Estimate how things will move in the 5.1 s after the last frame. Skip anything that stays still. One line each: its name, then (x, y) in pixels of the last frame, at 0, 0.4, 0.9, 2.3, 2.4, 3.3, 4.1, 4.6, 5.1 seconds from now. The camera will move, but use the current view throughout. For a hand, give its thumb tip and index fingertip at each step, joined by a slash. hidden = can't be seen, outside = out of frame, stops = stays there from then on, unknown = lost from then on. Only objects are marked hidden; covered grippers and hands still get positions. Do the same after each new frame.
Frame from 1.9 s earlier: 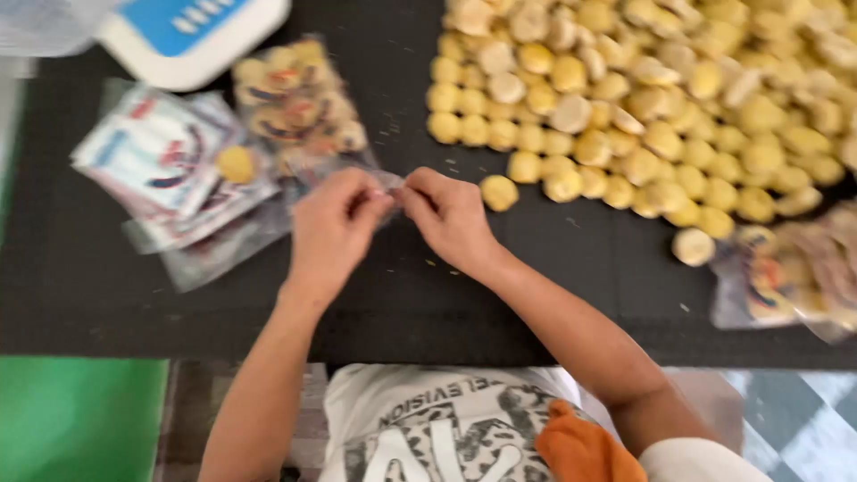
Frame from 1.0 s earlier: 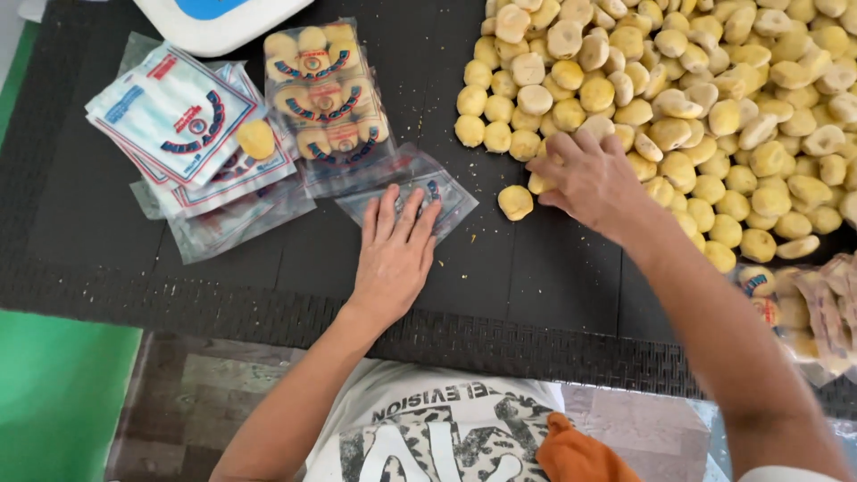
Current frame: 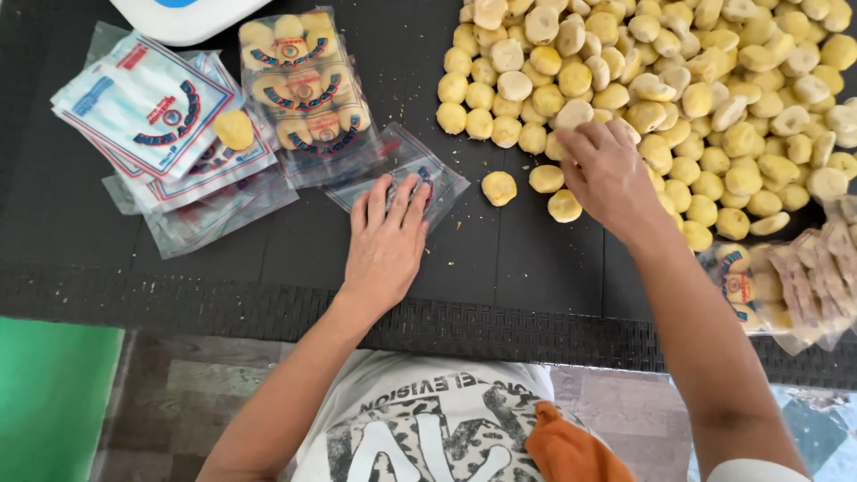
clear printed plastic bag: (402, 186) (410, 180) (402, 178) (406, 173) (407, 174) (406, 177) (387, 181) (376, 196) (420, 198)
round yellow cookie: (499, 187) (499, 177) (471, 144) hidden hidden hidden hidden hidden hidden
round yellow cookie: hidden hidden hidden hidden hidden hidden (440, 213) (421, 193) (463, 226)
left hand: (425, 221)/(424, 186) (429, 213)/(428, 180) (430, 215)/(433, 183) (433, 202)/(429, 170) (431, 203)/(429, 174) (448, 209)/(434, 178) (421, 207)/(428, 194) (417, 207)/(418, 183) (466, 244)/(458, 210)
right hand: (565, 161)/(556, 137) (492, 207)/(489, 199) (481, 163)/(472, 130) (515, 105)/(511, 99) (490, 108)/(512, 82) (512, 61)/(513, 14) (452, 223)/(458, 200) (430, 190)/(429, 186) (480, 240)/(479, 243)

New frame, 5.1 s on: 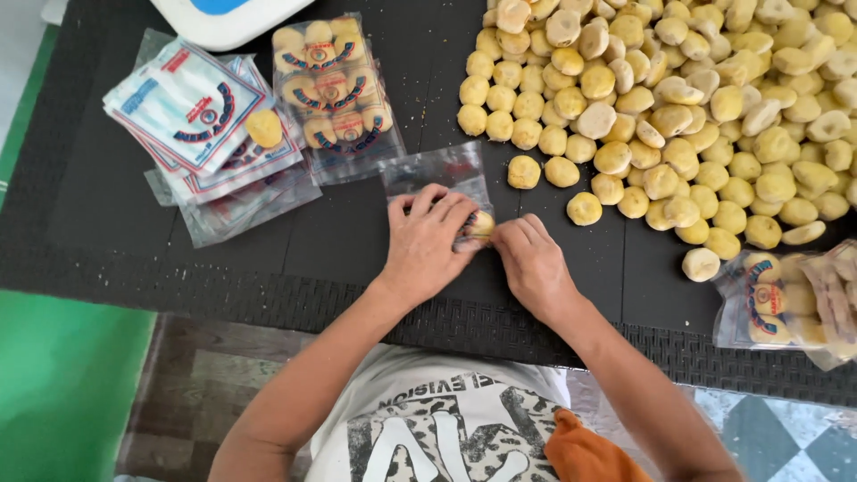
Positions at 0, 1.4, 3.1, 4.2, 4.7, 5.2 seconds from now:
clear printed plastic bag: (438, 195) (425, 197) (398, 173) (375, 209) (387, 200) (385, 194)
round yellow cookie: hidden (421, 168) (389, 162) (354, 191) (363, 186) (365, 184)
round yellow cookie: (479, 224) (450, 165) (414, 148) (375, 171) (383, 164) (384, 163)
round yellow cookie: hidden (391, 169) (362, 177) (333, 214) (345, 210) (344, 206)
bunch of round yellow cookies: hidden hidden outside (411, 50) stops
round yellow cookie: hidden hidden hidden (446, 155) (450, 194) (453, 236)
left hand: (481, 242)/(475, 208) (386, 216)/(397, 190) (423, 183)/(433, 180) (401, 234)/(402, 202) (419, 224)/(417, 191) (417, 222)/(415, 192)
right hand: (496, 239)/(495, 242) (470, 230)/(459, 184) outside (437, 177)/(448, 145) (439, 152)/(440, 135) (449, 216)/(468, 216)

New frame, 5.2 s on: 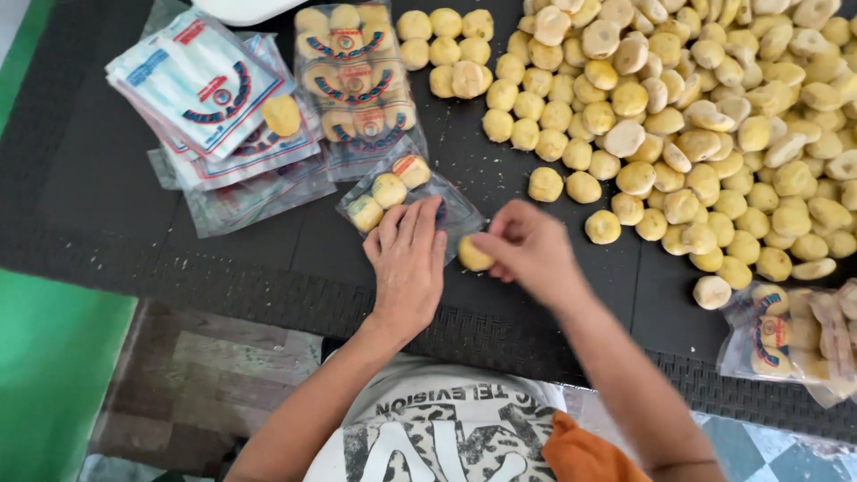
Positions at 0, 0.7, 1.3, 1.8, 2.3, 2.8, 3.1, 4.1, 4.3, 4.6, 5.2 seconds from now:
clear printed plastic bag: (408, 202) (402, 208) (400, 207) (387, 210) (382, 211) (412, 216) (418, 202) (345, 27) stops
clear printed plastic bag: (194, 78) (194, 78) (194, 78) (194, 78) (194, 78) (194, 78) (194, 78) (194, 78) (187, 77) (182, 74) (238, 122)
stack of filled cookie packets: (356, 83) (356, 83) (356, 83) (356, 83) (356, 83) (356, 83) (364, 94) (356, 118) (364, 114) stops
round yellow cookie: (388, 190) (384, 192) (385, 194) (375, 193) (372, 186) (408, 202) hidden hidden hidden hidden hidden
round yellow cookie: (411, 170) (407, 175) (409, 177) (403, 179) (402, 178) (439, 204) hidden hidden hidden hidden hidden
round yellow cookie: (364, 212) (358, 212) (359, 213) (346, 208) (343, 198) (375, 204) hidden hidden hidden hidden hidden
round yellow cookie: (475, 252) hidden hidden hidden (385, 219) hidden hidden hidden hidden hidden hidden
round yellow cookie: hidden hidden (453, 266) (438, 227) (417, 213) hidden hidden hidden hidden hidden hidden
left hand: (440, 235)/(440, 203) (433, 240)/(443, 217) (436, 237)/(445, 219) (408, 238)/(415, 219) (376, 250)/(377, 242) (392, 259)/(394, 265) (385, 55)/(364, 28) (242, 114)/(221, 98) (246, 117)/(242, 113) (235, 106)/(228, 106) (267, 117)/(249, 131)
right hand: (473, 231)/(492, 233) (477, 104)/(500, 122) (451, 286)/(470, 226) (441, 240)/(448, 225) (431, 237)/(430, 239) (395, 270)/(402, 249) (457, 206)/(444, 198) (343, 122)/(346, 101) (377, 197)/(374, 185) (399, 237)/(397, 232) (339, 166)/(333, 160)

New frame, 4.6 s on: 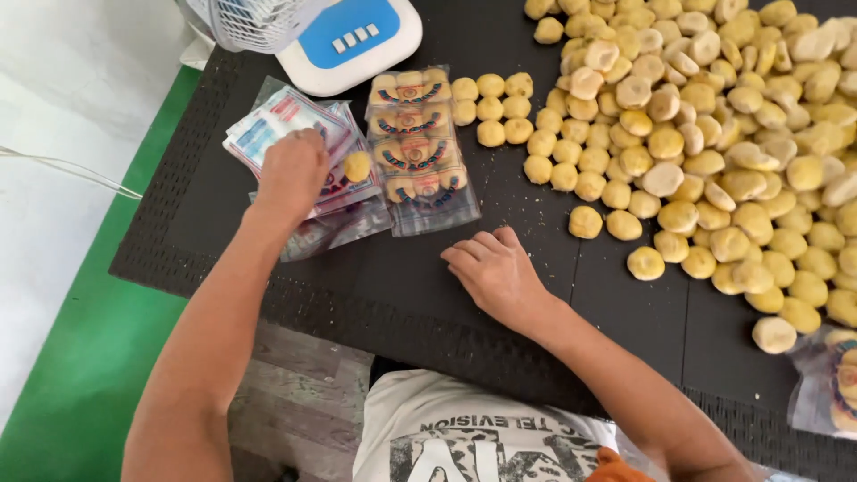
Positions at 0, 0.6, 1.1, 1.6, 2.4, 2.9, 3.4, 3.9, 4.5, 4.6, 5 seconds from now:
clear printed plastic bag: (284, 134) (325, 167) (314, 203) (440, 238) (497, 218) (492, 221) (494, 231) (487, 220) (491, 228) (490, 227) (479, 220)
round yellow cookie: (356, 166) (356, 166) (454, 197) (566, 234) hidden hidden hidden hidden hidden hidden hidden
round yellow cookie: hidden hidden hidden hidden hidden (583, 234) (579, 245) (529, 265) (521, 268) hidden hidden
round yellow cookie: hidden hidden hidden hidden hidden (627, 220) (627, 220) (627, 220) (576, 281) (554, 275) (531, 255)
round yellow cookie: hidden hidden hidden hidden (574, 228) (525, 255) hidden hidden hidden hidden hidden
left hand: (321, 156)/(315, 157) (347, 164)/(333, 175) (318, 225)/(312, 231) (479, 250)/(458, 261) (506, 257)/(505, 248) (523, 263)/(518, 233) (511, 254)/(516, 241) (519, 261)/(524, 239) (532, 256)/(528, 246) (533, 258)/(537, 240) (520, 261)/(524, 242)
right hand: (449, 262)/(448, 258) (401, 202)/(396, 197) (356, 194)/(357, 180) (537, 243)/(557, 220) (564, 243)/(571, 218) (531, 271)/(531, 259) (574, 257)/(585, 230) (593, 272)/(588, 249) (581, 293)/(599, 287) (564, 287)/(575, 291) (518, 270)/(535, 233)

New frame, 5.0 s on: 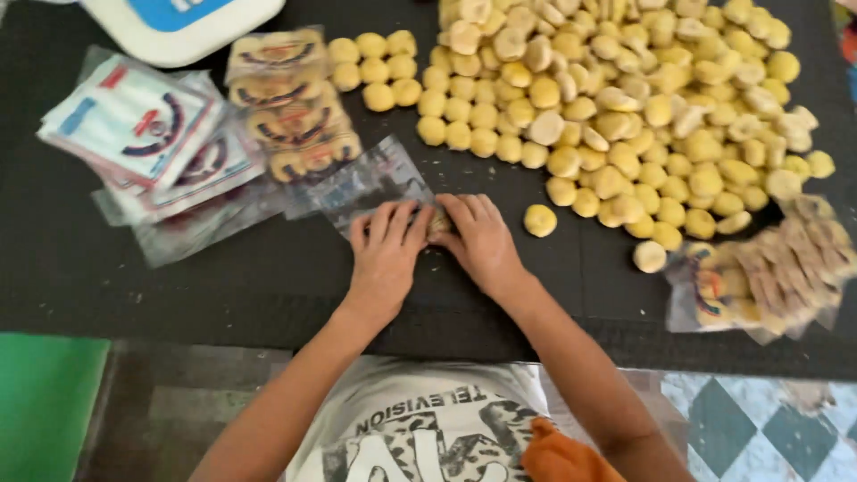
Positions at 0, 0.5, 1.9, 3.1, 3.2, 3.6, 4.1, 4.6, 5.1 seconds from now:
clear printed plastic bag: (379, 194) (393, 221) (390, 229) (416, 229) (413, 227) (417, 227) (404, 228) (390, 230) (389, 228)
round yellow cookie: hidden hidden (385, 198) (408, 216) (401, 216) (408, 217) (393, 216) (378, 211) (379, 210)
round yellow cookie: (438, 222) (434, 243) (416, 198) (435, 204) (427, 203) (435, 205) (421, 207) (408, 203) (407, 201)
round yellow cookie: hidden hidden (355, 204) (384, 232) (377, 234) (382, 234) (367, 232) (351, 224) (352, 223)
left hand: (425, 230)/(425, 209) (414, 249)/(416, 229) (382, 264)/(399, 230) (451, 256)/(458, 230) (448, 256)/(453, 229) (457, 269)/(459, 234) (436, 279)/(438, 244) (417, 265)/(432, 233) (401, 273)/(426, 236)
right hand: (427, 240)/(438, 200) (435, 258)/(437, 255) (365, 136)/(375, 97) (477, 276)/(471, 256) (465, 287)/(461, 256) (451, 292)/(461, 269) (468, 279)/(464, 262) (436, 123)/(428, 108) (407, 82)/(411, 61)

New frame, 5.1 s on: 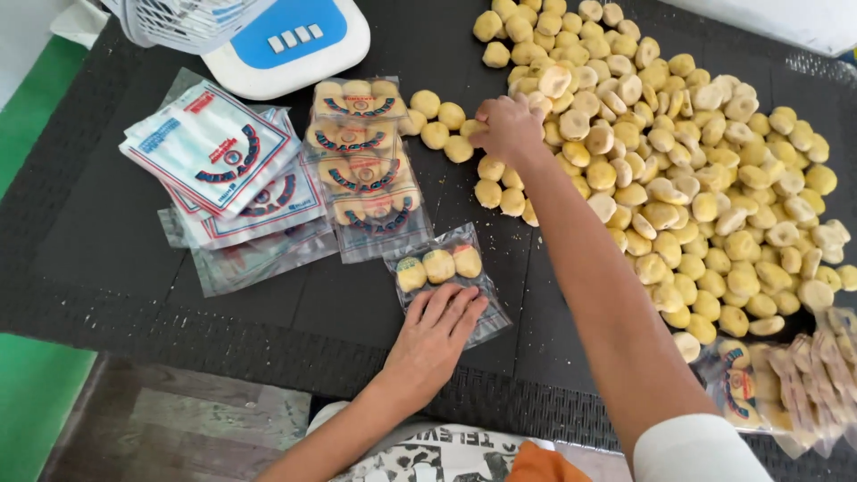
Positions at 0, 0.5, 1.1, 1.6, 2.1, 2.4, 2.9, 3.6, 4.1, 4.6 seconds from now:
clear printed plastic bag: (358, 103) (358, 103) (358, 103) (358, 103) hidden hidden hidden (355, 102) (344, 132) (344, 143)
clear printed plastic bag: (446, 284) (450, 290) (458, 294) (444, 283) (439, 285) (445, 285) (442, 277) (459, 147) (355, 101) (345, 104)
stack of filled cookie packets: (368, 183) (368, 183) (368, 183) (368, 183) (368, 183) (368, 183) (368, 183) (368, 185) (367, 200) (359, 204)
round yellow cookie: (439, 265) (441, 271) (452, 279) (439, 266) (438, 264) (447, 259) (442, 258) hidden hidden hidden
round yellow cookie: (466, 260) (470, 268) (480, 276) (468, 265) (468, 267) (474, 268) (471, 264) hidden hidden hidden
round yellow cookie: (411, 273) (413, 279) (424, 288) (410, 273) (409, 265) (416, 262) (412, 263) hidden hidden hidden
round yellow cookie: (474, 131) (526, 162) (490, 349) (484, 311) (469, 304) (474, 300) (472, 293) hidden hidden hidden
left hand: (450, 329)/(483, 299) (475, 330)/(485, 307) (485, 330)/(493, 309) (461, 335)/(478, 306) (427, 331)/(423, 309) (415, 313)/(423, 314) (422, 324)/(432, 316) (388, 127)/(362, 101) (413, 227)/(411, 170) (372, 198)/(358, 175)
right hand: (473, 140)/(479, 121) (526, 171)/(513, 163) (504, 353)/(526, 324) (493, 325)/(497, 313) (478, 321)/(480, 326) (486, 326)/(476, 319) (441, 346)/(452, 317) (493, 123)/(496, 121) (369, 105)/(358, 93) (350, 113)/(320, 92)

